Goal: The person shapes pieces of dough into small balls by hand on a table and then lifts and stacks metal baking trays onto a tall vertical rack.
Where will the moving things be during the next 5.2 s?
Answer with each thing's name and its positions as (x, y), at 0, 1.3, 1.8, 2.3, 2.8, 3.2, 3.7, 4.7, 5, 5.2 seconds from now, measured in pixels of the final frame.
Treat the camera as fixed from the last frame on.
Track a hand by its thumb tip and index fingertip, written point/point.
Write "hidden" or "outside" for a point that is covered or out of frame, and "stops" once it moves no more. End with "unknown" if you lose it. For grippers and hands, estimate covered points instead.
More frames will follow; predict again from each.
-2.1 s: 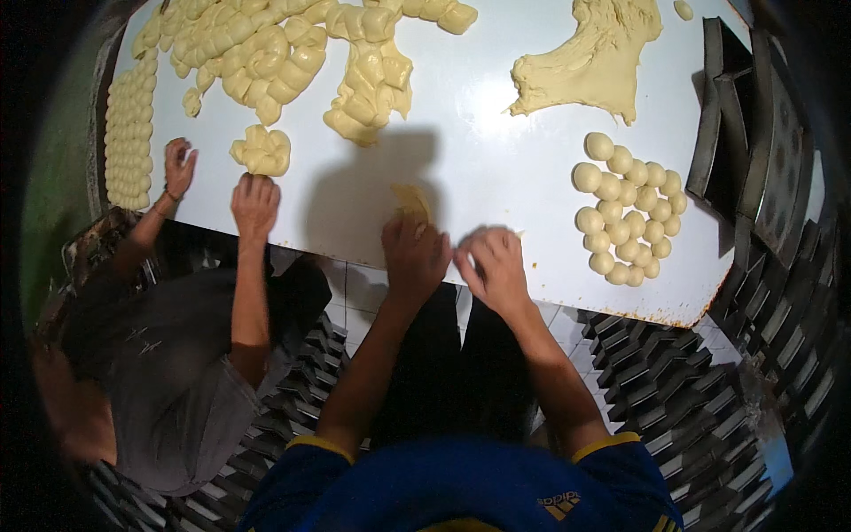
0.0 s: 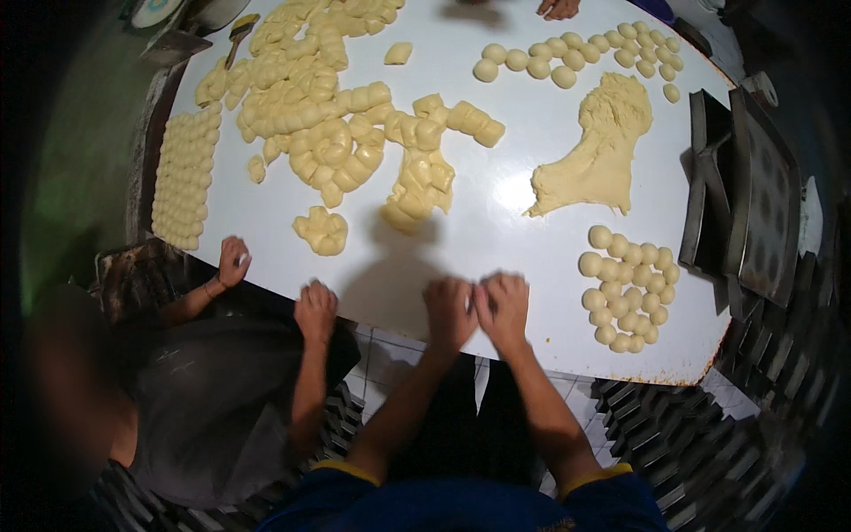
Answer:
small dough ball: hidden hidden hidden hidden (440, 293) (551, 317) (562, 317) (583, 317) stops
small dough ball: hidden hidden hidden hidden (521, 303) (592, 299) stops
small dough ball: hidden hidden hidden hidden hidden hidden (408, 216) (436, 295) (463, 396) (457, 383)
left hand: (472, 296)/(467, 294) (467, 300)/(460, 297) (450, 311)/(447, 306) (435, 297)/(433, 294) (446, 300)/(443, 278) (552, 324)/(547, 307) (472, 263)/(454, 245) (437, 296)/(434, 286) (464, 393)/(459, 389) (456, 386)/(450, 375)
right hand: (483, 292)/(490, 293) (477, 300)/(484, 298) (491, 317)/(500, 313) (514, 300)/(524, 302) (521, 316)/(525, 294) (598, 302)/(609, 291) (551, 285)/(557, 274) (447, 250)/(452, 236) (441, 278)/(445, 245) (424, 258)/(420, 228)

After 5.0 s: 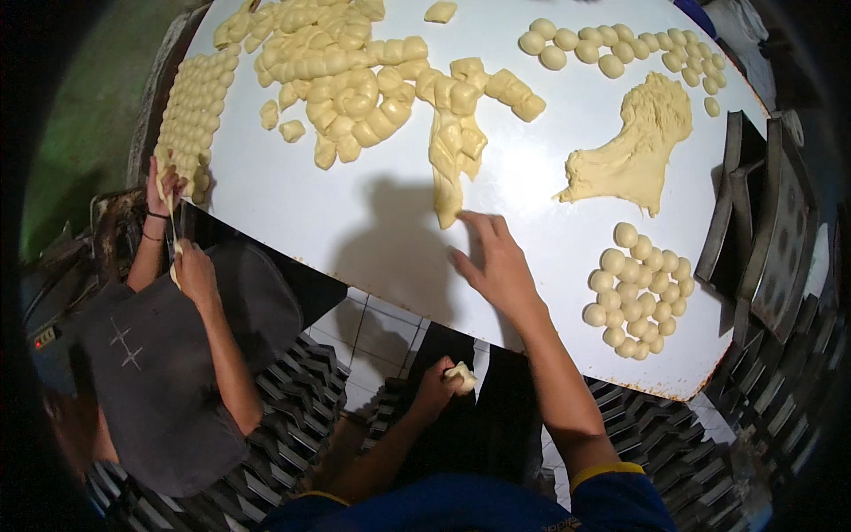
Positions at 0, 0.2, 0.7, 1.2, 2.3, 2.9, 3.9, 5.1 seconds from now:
small dough ball: (460, 379) (455, 365) (419, 325) hidden (417, 291) (447, 252) hidden hidden
small dough ball: (448, 199) (449, 189) (486, 303) (507, 299) (529, 309) hidden hidden hidden
left hand: (460, 376)/(455, 371) (454, 368)/(448, 355) (435, 321)/(424, 317) (480, 253)/(473, 245) (431, 280)/(426, 275) (459, 253)/(450, 246) (462, 289)/(457, 281) (471, 276)/(468, 272)
right hand: (458, 251)/(468, 216) (441, 227)/(441, 194) (486, 350)/(485, 336) (506, 285)/(515, 265) (513, 298)/(519, 294) (505, 251)/(512, 251) (495, 288)/(504, 286) (493, 273)/(502, 274)

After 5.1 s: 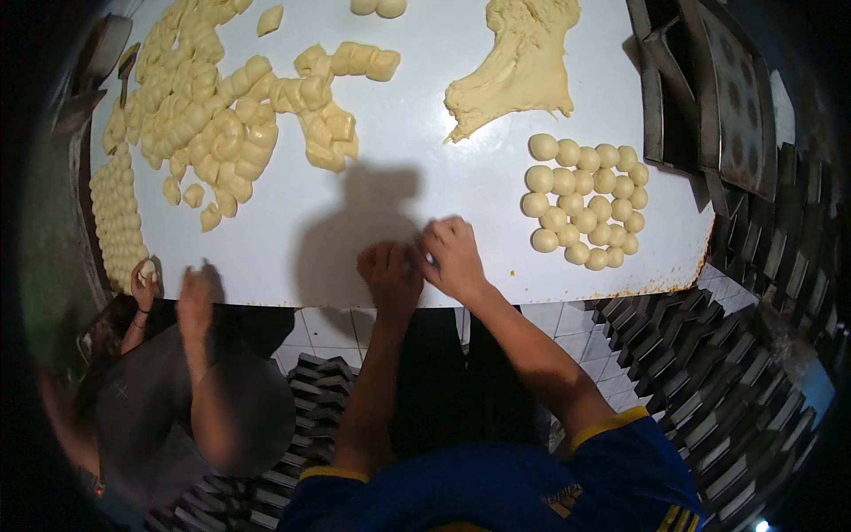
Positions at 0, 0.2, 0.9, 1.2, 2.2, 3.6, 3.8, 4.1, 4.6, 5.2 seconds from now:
small dough ball: hidden hidden (389, 239) (367, 248) hidden hidden hidden hidden hidden hidden
small dough ball: hidden hidden hidden hidden hidden (341, 185) (368, 240) (425, 312) (378, 314) (397, 326)
torn dough piece: hidden hidden hidden hidden hidden hidden hidden hidden (534, 242) (687, 86)
torn dough piece: hidden hidden hidden hidden hidden (334, 122) (351, 158) (394, 229) (400, 245) (412, 261)
left hand: (403, 252)/(398, 250) (364, 232)/(355, 233) (391, 229)/(383, 222) (377, 258)/(367, 238) (629, 254)/(639, 236) (332, 162)/(326, 182) (364, 224)/(362, 234) (418, 308)/(418, 308) (379, 333)/(374, 326) (392, 336)/(387, 333)
right hand: (421, 241)/(428, 239) (444, 218)/(452, 216) (421, 239)/(423, 229) (463, 250)/(458, 222) (647, 274)/(653, 263) (353, 152)/(366, 144) (392, 218)/(401, 207) (446, 300)/(451, 288) (534, 244)/(537, 231) (617, 129)/(636, 88)

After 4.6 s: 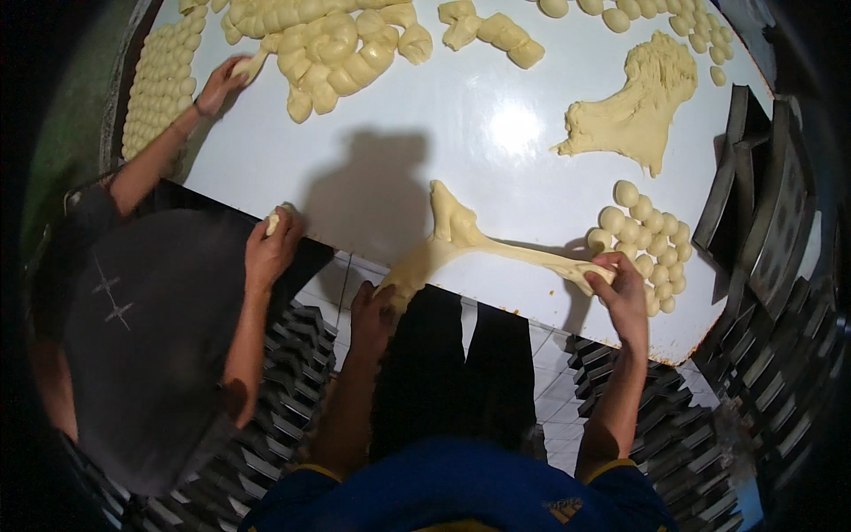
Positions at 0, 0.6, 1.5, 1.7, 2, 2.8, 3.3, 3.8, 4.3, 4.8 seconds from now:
small dough ball: (402, 282) (417, 300) (429, 335) (434, 336) (439, 338) (473, 289) (499, 268) (393, 262) (381, 246) (404, 251)
small dough ball: hidden hidden hidden hidden hidden hidden hidden (577, 251) (564, 261) (524, 252)
torn dough piece: (585, 273) (774, 210) (515, 96) stops
torn dough piece: (452, 223) (449, 243) (555, 205) (609, 184) (757, 211) (455, 90) stops
left hand: (395, 300)/(392, 292) (408, 308)/(403, 304) (417, 340)/(399, 339) (420, 341)/(403, 342) (416, 345)/(400, 343) (468, 313)/(441, 284) (481, 284)/(468, 263) (381, 258)/(381, 244) (395, 264)/(392, 251) (422, 243)/(413, 235)
right hand: (588, 275)/(594, 264) (728, 218)/(751, 198) (569, 186)/(575, 169) (642, 165)/(648, 145) (796, 219)/(806, 181) (526, 220)/(518, 254) (531, 271)/(531, 259) (612, 265)/(605, 235) (577, 274)/(563, 256) (504, 254)/(516, 249)

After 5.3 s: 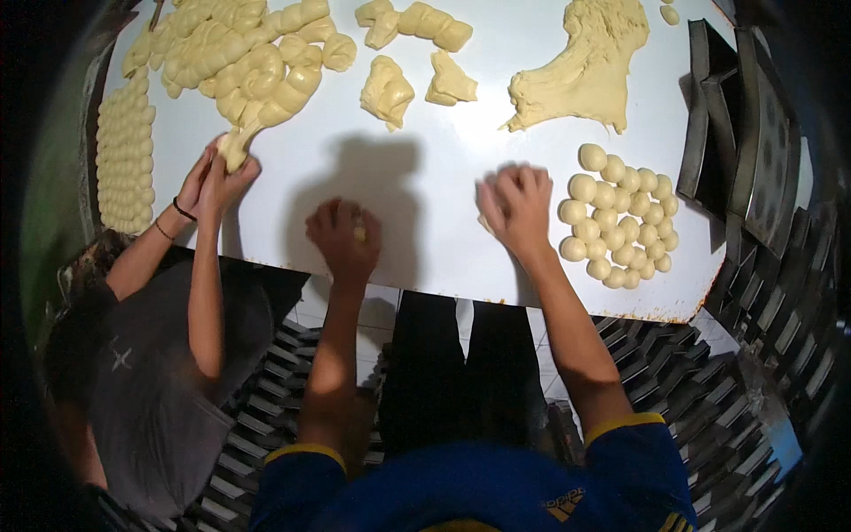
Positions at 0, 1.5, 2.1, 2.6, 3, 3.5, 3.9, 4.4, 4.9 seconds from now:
small dough ball: (359, 231) (393, 254) hidden hidden hidden (398, 222) (436, 251) hidden hidden
small dough ball: (489, 218) (494, 250) hidden hidden hidden (481, 214) (592, 260) hidden hidden
left hand: (381, 216)/(370, 212) (405, 239)/(396, 236) (434, 202)/(429, 200) (429, 234)/(423, 229) (430, 230)/(422, 229) (412, 226)/(398, 203) (445, 260)/(431, 238) (626, 307)/(635, 290) (406, 141)/(392, 115)
right hand: (482, 191)/(493, 190) (474, 230)/(483, 230) (441, 194)/(449, 195) (450, 229)/(461, 230) (447, 226)/(457, 227) (466, 231)/(468, 216) (586, 277)/(606, 253) (653, 310)/(667, 302) (589, 241)/(594, 219)

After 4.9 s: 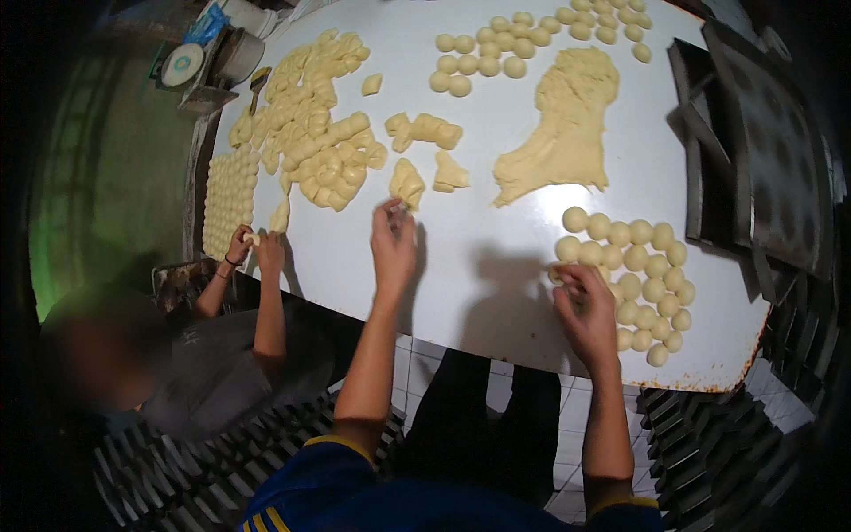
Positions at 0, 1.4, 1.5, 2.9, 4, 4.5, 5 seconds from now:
torn dough piece: (407, 184) (419, 273) (373, 273) hidden hidden hidden hidden
left hand: (412, 221)/(403, 202) (386, 271)/(385, 261) (377, 278)/(374, 266) (445, 311)/(437, 305) (430, 262)/(423, 263) (454, 282)/(447, 280) (449, 309)/(443, 304)
right hand: (557, 291)/(562, 270) (484, 268)/(491, 262) (532, 278)/(538, 270) (449, 310)/(456, 309) (473, 263)/(480, 268) (452, 279)/(459, 280) (453, 303)/(458, 304)

